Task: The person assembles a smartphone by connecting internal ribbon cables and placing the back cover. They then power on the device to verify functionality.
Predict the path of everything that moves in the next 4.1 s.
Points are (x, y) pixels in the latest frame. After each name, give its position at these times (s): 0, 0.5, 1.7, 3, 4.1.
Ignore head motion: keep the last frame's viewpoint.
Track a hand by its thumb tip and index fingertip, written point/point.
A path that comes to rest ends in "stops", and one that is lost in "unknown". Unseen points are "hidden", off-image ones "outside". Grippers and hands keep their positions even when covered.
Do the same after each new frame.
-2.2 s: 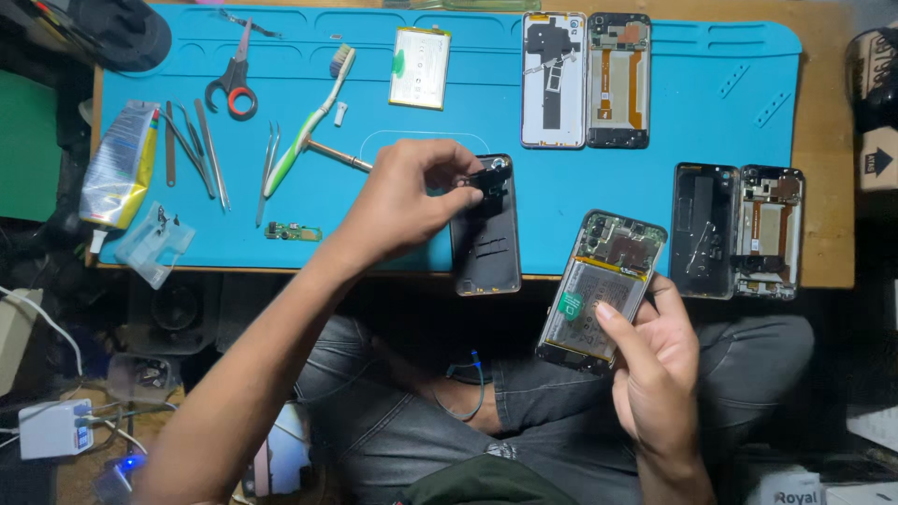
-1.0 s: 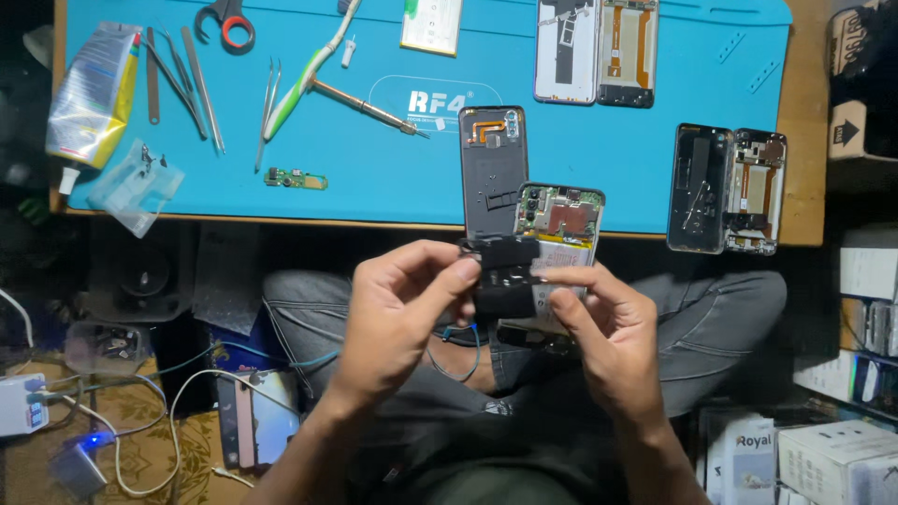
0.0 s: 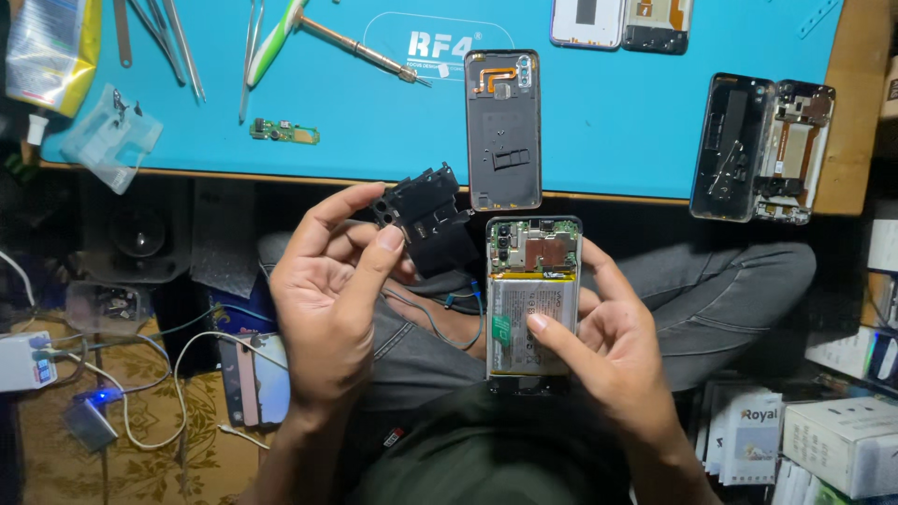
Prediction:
opened smartphone with exposed battery: (533, 303) (517, 318) (525, 331) (516, 339) (627, 124)
black plastic motherboard cover: (428, 220) (512, 288) (525, 293) (511, 296) (647, 78)
left hand: (395, 233)/(380, 191) (479, 287)/(480, 245) (481, 281)/(491, 264) (522, 275)/(512, 270) (357, 78)/(367, 48)
right hand: (537, 322)/(562, 237) (564, 287)/(526, 254) (545, 288)/(526, 284) (525, 315)/(508, 283) (625, 132)/(657, 67)

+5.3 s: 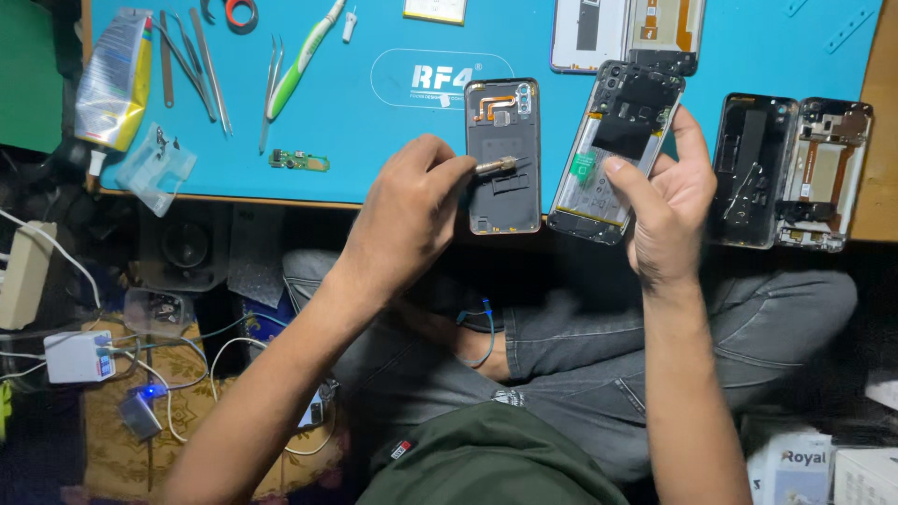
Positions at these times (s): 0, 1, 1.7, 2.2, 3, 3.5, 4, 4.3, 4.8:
opened smartphone with exposed battery: (615, 151) (616, 154) (521, 277) (521, 279) (526, 280) (524, 280) (493, 335) (495, 331) (523, 308)
black plastic motherboard cover: (633, 111) (635, 110) (532, 230) (532, 234) (538, 234) (535, 235) (497, 299) (503, 296) (533, 284)
copper-colored precision screwdriver: (460, 175) (461, 186) (465, 313) (464, 317) (464, 336) (463, 337) (424, 278) (432, 275) (462, 312)
left hand: (458, 180)/(473, 172) (452, 190)/(469, 185) (461, 324)/(474, 310) (450, 330)/(469, 317) (450, 344)/(467, 338) (449, 345)/(463, 333) (478, 295)/(464, 272) (479, 289)/(467, 259) (456, 323)/(468, 296)
right hand: (608, 156)/(654, 101) (611, 156)/(655, 100) (519, 304)/(513, 292) (522, 307)/(515, 298) (533, 304)/(527, 298) (534, 310)/(527, 300) (506, 337)/(520, 276) (501, 330)/(518, 283) (515, 318)/(533, 249)

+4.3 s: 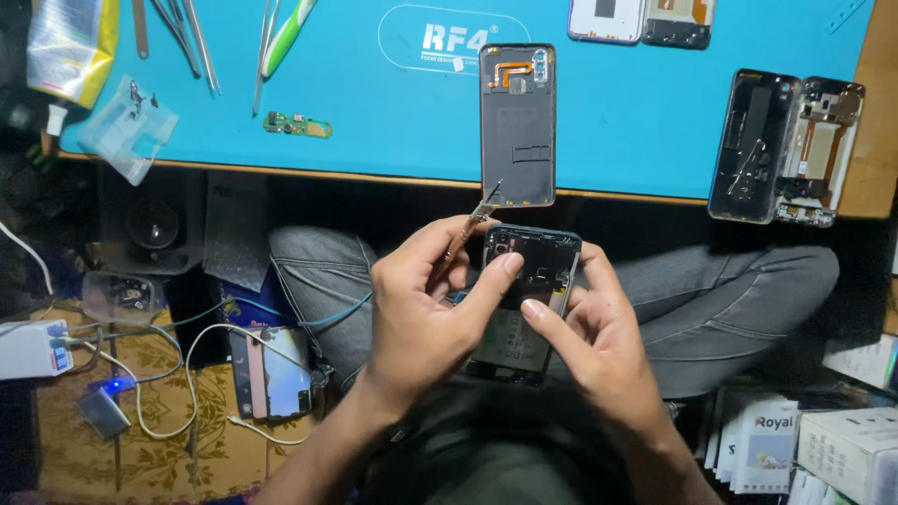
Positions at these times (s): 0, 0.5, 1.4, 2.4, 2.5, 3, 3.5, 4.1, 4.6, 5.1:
opened smartphone with exposed battery: (522, 303) (547, 279) (547, 277) (546, 275) (548, 275) (556, 265) (550, 265) (560, 262) stops
black plastic motherboard cover: (530, 267) (558, 255) (557, 255) (556, 252) (557, 253) (573, 224) (567, 223) (581, 220) (581, 222) (578, 227)
copper-colored precision screwdriver: (457, 244) (502, 280) (492, 295) (496, 279) (494, 284) (507, 289) (513, 296) (506, 315) stops
left hand: (510, 258)/(496, 227) (497, 290)/(511, 261) (504, 286)/(504, 269) (511, 275)/(506, 268) (520, 280)/(507, 227) (517, 292)/(519, 274) (521, 303)/(522, 282) (511, 318)/(518, 309) stops
right hand: (526, 303)/(540, 254) (540, 290)/(557, 219) (544, 294)/(562, 228) (542, 290)/(559, 226) (543, 290)/(559, 227) (554, 285)/(579, 218) (554, 290)/(549, 288) (573, 293)/(564, 288) (574, 296)/(565, 288) (576, 295)/(573, 235)

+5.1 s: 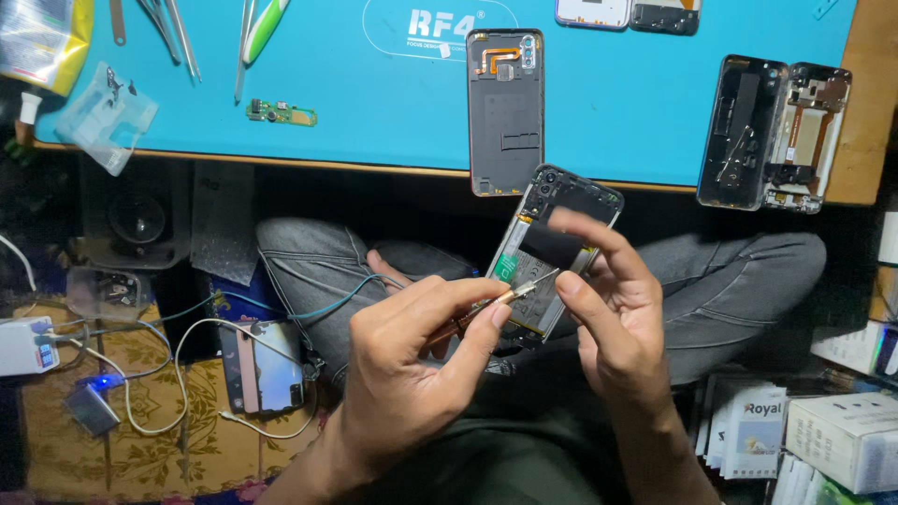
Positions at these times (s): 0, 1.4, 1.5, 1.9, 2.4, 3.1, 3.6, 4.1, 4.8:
black plastic motherboard cover: (567, 212) (562, 231) (562, 230) (563, 229) (561, 230) (571, 208) (573, 202) (578, 199) (559, 218)
copper-colored precision screwdriver: (497, 300) (504, 292) (510, 281) (505, 287) (507, 281) (509, 287) (506, 291) (507, 303) (501, 300)
left hand: (502, 306)/(508, 293) (520, 296)/(510, 228) (510, 286)/(509, 286) (522, 291)/(513, 228) (526, 284)/(525, 235) (512, 291)/(520, 272) (508, 298)/(516, 273) (506, 307)/(517, 292) (503, 308)/(505, 290)
right hand: (564, 280)/(561, 220) (549, 268)/(579, 208) (549, 268)/(579, 208) (551, 266)/(581, 208) (548, 268)/(578, 208) (552, 274)/(548, 271) (559, 273)/(557, 269) (569, 271)/(566, 266) (557, 266)/(656, 169)

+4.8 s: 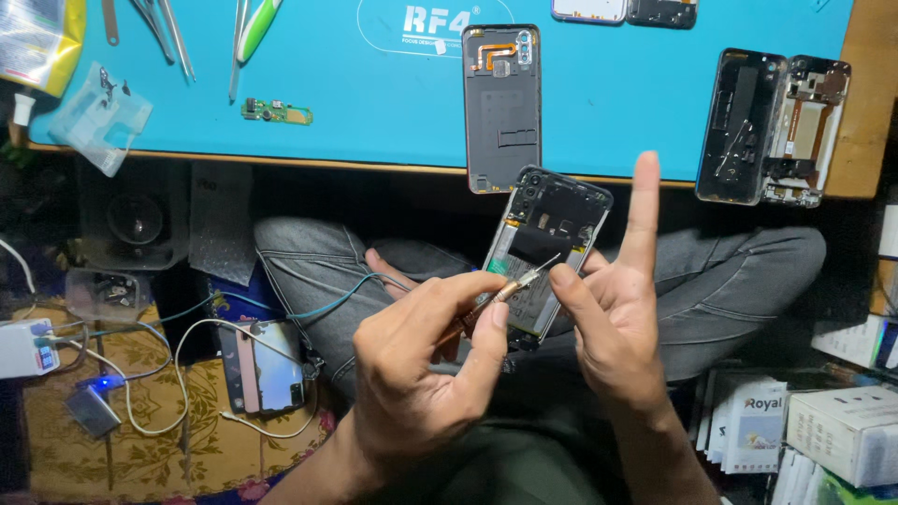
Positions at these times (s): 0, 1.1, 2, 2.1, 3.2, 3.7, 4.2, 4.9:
black plastic motherboard cover: (556, 215) (544, 229) (539, 233) (539, 233) (561, 215) (568, 209) (573, 207) (558, 233)
copper-colored precision screwdriver: (497, 297) (527, 279) (511, 292) (520, 284) (516, 294) (505, 308) (510, 310) (524, 283)
left hand: (500, 306)/(501, 288) (524, 294)/(523, 280) (532, 295)/(520, 234) (520, 287)/(519, 290) (516, 307)/(519, 279) (511, 319)/(511, 300) (512, 316)/(515, 297) (517, 295)/(525, 268)
right hand: (554, 263)/(652, 163) (542, 269)/(563, 198) (540, 274)/(559, 203) (537, 273)/(557, 203) (560, 282)/(543, 284) (574, 275)/(563, 271) (568, 283)/(559, 273) (546, 278)/(583, 204)

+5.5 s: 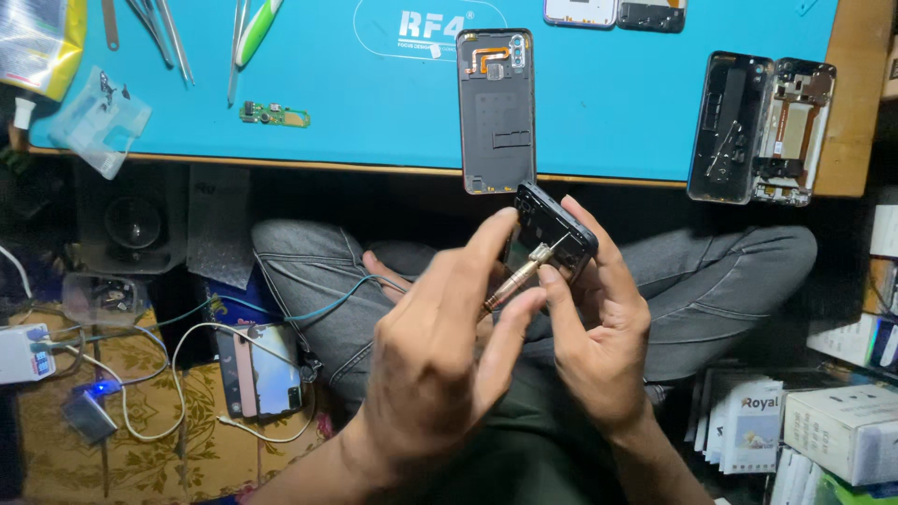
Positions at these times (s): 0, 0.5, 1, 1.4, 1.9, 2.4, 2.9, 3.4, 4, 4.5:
opened smartphone with exposed battery: (543, 252) (543, 254) (548, 244) (554, 242) (521, 241) (524, 243) (526, 242) (530, 239) (546, 234) (547, 266)
black plastic motherboard cover: (551, 231) (548, 232) (555, 224) (570, 211) (537, 201) (539, 202) (543, 201) (554, 198) (570, 194) (564, 228)
copper-colored precision screwdriver: (509, 288) (511, 280) (528, 267) (512, 262) (492, 284) (495, 284) (499, 283) (491, 294) (498, 299) (465, 276)
left hand: (535, 292)/(507, 216) (534, 281)/(523, 222) (532, 263)/(542, 245) (512, 270)/(523, 256) (493, 294)/(493, 268) (493, 297)/(493, 268) (496, 297)/(499, 267) (494, 301)/(494, 279) (494, 310)/(499, 286) (465, 281)/(475, 253)
right hand: (543, 272)/(570, 207) (543, 273)/(564, 209) (549, 263)/(571, 201) (560, 253)/(665, 169) (534, 277)/(527, 269) (538, 276)/(529, 277) (545, 278)/(533, 276) (561, 266)/(545, 265) (558, 265)/(545, 266) (559, 266)/(613, 176)

